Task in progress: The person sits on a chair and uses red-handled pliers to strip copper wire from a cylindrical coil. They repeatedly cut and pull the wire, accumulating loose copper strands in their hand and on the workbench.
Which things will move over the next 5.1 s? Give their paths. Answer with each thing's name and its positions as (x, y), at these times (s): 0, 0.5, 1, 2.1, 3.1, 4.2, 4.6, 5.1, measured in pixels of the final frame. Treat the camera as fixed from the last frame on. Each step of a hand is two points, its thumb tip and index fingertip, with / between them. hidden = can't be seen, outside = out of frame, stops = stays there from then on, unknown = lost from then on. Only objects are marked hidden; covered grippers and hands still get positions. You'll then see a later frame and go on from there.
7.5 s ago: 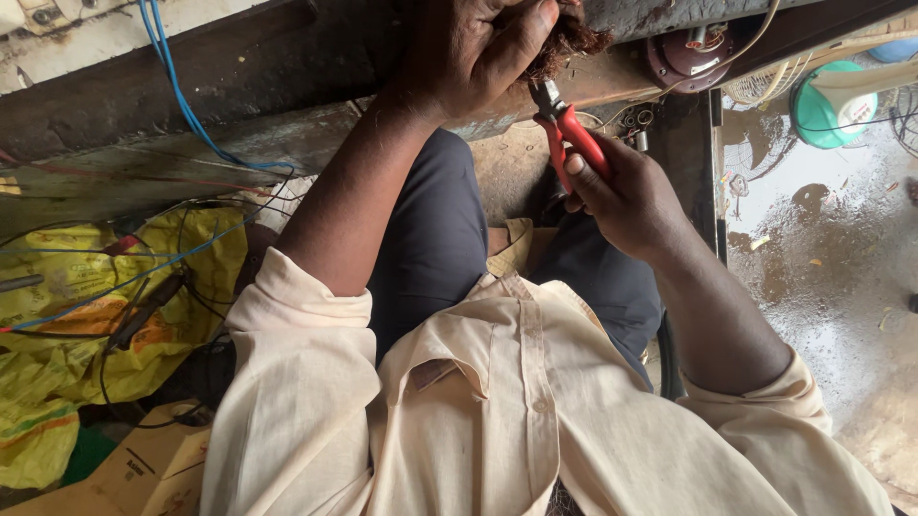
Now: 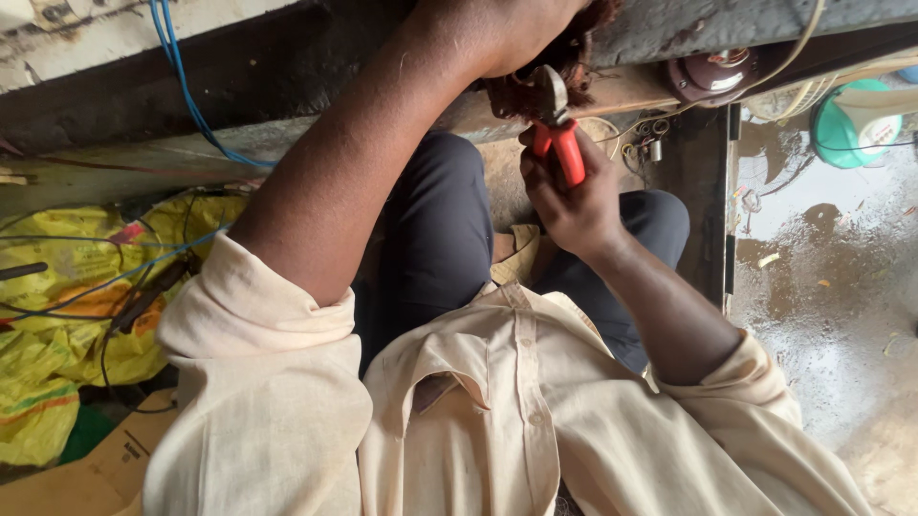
red-handled cutting pliers: (558, 132) (553, 142) (546, 142) (540, 124) (555, 90) (545, 102) (550, 115) (581, 86)
cylindrical copper wire coil: hidden hidden (545, 61) (542, 29) (538, 4) outside outside outside
right hand: (531, 169)/(530, 141) (530, 176)/(529, 150) (528, 173)/(524, 154) (536, 163)/(514, 133) (541, 143)/(541, 114) (558, 141)/(516, 133) (556, 151)/(523, 140) (564, 135)/(610, 55)

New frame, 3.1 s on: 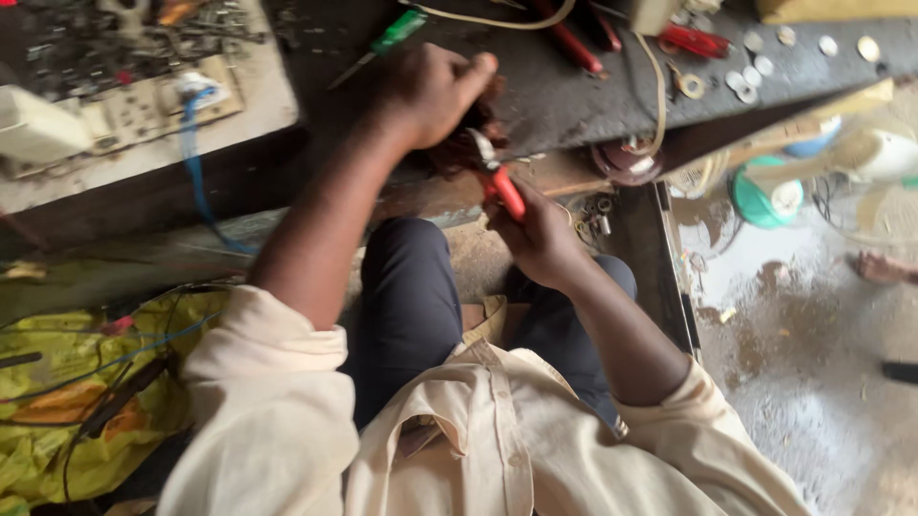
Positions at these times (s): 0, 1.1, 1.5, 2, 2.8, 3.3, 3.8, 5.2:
red-handled cutting pliers: (496, 176) (488, 186) (494, 194) (512, 172) (514, 188) stops
left hand: (492, 62)/(466, 97) (465, 149)/(459, 135) (462, 155)/(457, 142) (464, 154)/(466, 135) (467, 154)/(466, 145) (469, 158)/(468, 148) (471, 157)/(468, 148) (483, 167)/(476, 144)
right hand: (491, 217)/(489, 195) (501, 213)/(469, 211) (501, 221)/(476, 216) (506, 208)/(530, 149) (510, 221)/(505, 190) (510, 218)/(502, 182) (508, 217)/(500, 177) (505, 204)/(496, 191)

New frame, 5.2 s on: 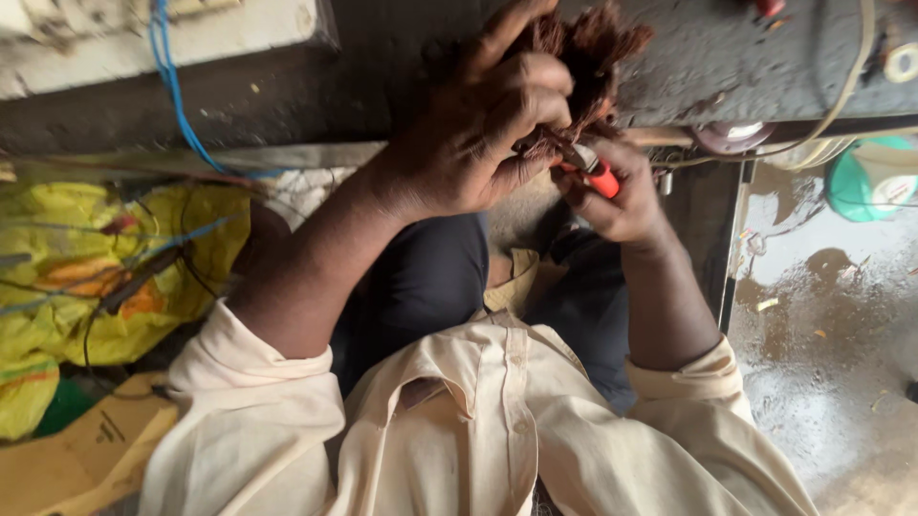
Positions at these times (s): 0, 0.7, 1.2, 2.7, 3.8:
red-handled cutting pliers: (591, 169) (567, 171) (590, 202) (572, 215) (566, 209)
cylindrical copper wire coil: (571, 75) (567, 79) (575, 97) (594, 107) (584, 98)
left hand: (554, 146)/(554, 118) (553, 154)/(555, 103) (557, 154)/(559, 117) (570, 153)/(621, 48) (572, 150)/(598, 36)
right hand: (567, 184)/(560, 166) (551, 212)/(540, 193) (579, 250)/(562, 232) (551, 269)/(543, 231) (546, 254)/(530, 215)

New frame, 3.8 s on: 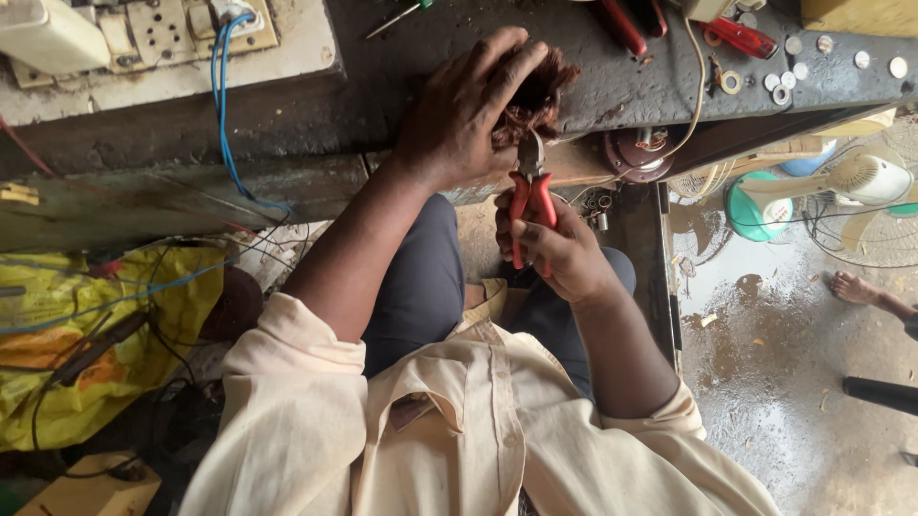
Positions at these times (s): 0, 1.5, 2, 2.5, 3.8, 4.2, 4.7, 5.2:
red-handled cutting pliers: (531, 186) (544, 184) (539, 182) (546, 169) (522, 177) (524, 159) (525, 147) (535, 137)
cylindrical copper wire coil: (532, 95) (535, 102) (535, 99) (534, 99) (538, 102) (537, 79) (528, 68) (525, 78)
left hand: (527, 144)/(537, 41) (539, 154)/(541, 50) (532, 148)/(543, 49) (540, 139)/(546, 52) (534, 140)/(554, 45) (532, 120)/(545, 17) (526, 133)/(542, 2) (524, 136)/(530, 43)
right hand: (520, 224)/(502, 198) (534, 219)/(528, 176) (533, 213)/(526, 174) (541, 199)/(533, 181) (509, 206)/(506, 181) (500, 181)/(502, 155) (506, 177)/(510, 163) (525, 168)/(509, 159)

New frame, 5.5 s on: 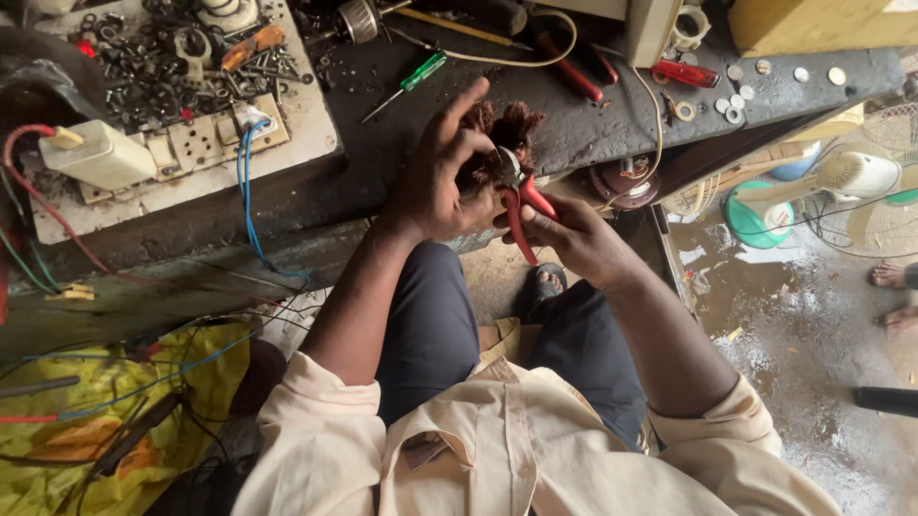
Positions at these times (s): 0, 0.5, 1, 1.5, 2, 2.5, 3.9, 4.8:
left hand: (488, 186)/(487, 148) (487, 172)/(485, 155) (479, 165)/(482, 151) (485, 170)/(482, 151) (492, 183)/(488, 149) (498, 182)/(490, 151) (496, 171)/(487, 149) (501, 174)/(499, 147)
right hand: (525, 214)/(504, 202) (528, 216)/(506, 205) (523, 225)/(508, 209) (525, 214)/(510, 206) (497, 226)/(494, 225) (494, 229)/(493, 221) (523, 224)/(531, 190) (526, 223)/(523, 212)

